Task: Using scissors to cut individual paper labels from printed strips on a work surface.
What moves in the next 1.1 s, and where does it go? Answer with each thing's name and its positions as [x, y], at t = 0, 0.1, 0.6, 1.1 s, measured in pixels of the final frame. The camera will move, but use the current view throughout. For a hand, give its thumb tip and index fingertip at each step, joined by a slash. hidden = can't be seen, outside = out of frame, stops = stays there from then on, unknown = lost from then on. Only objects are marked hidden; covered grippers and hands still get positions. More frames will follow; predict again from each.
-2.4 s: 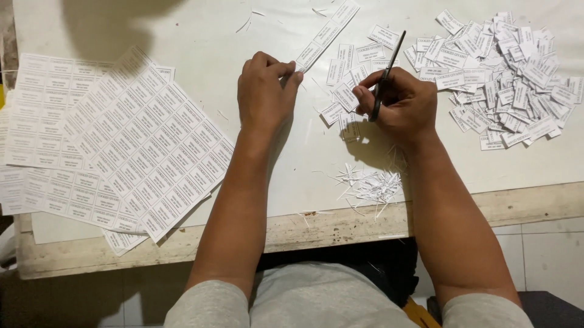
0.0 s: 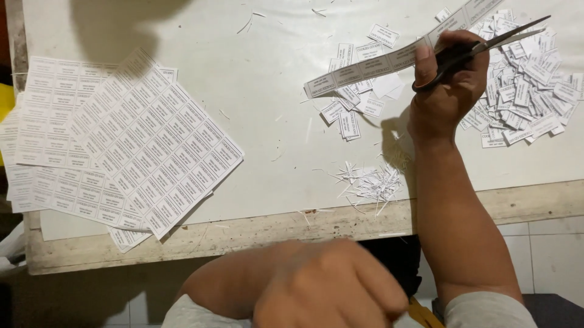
long strip of printed labels: [409, 55] [404, 56] [388, 66] [339, 54]
left hand: outside/[311, 324] [362, 259]/[366, 277] [405, 72]/[400, 38] [332, 54]/[345, 36]
right hand: [424, 44]/[447, 39] [426, 44]/[446, 40] [426, 50]/[435, 41] [416, 48]/[444, 23]

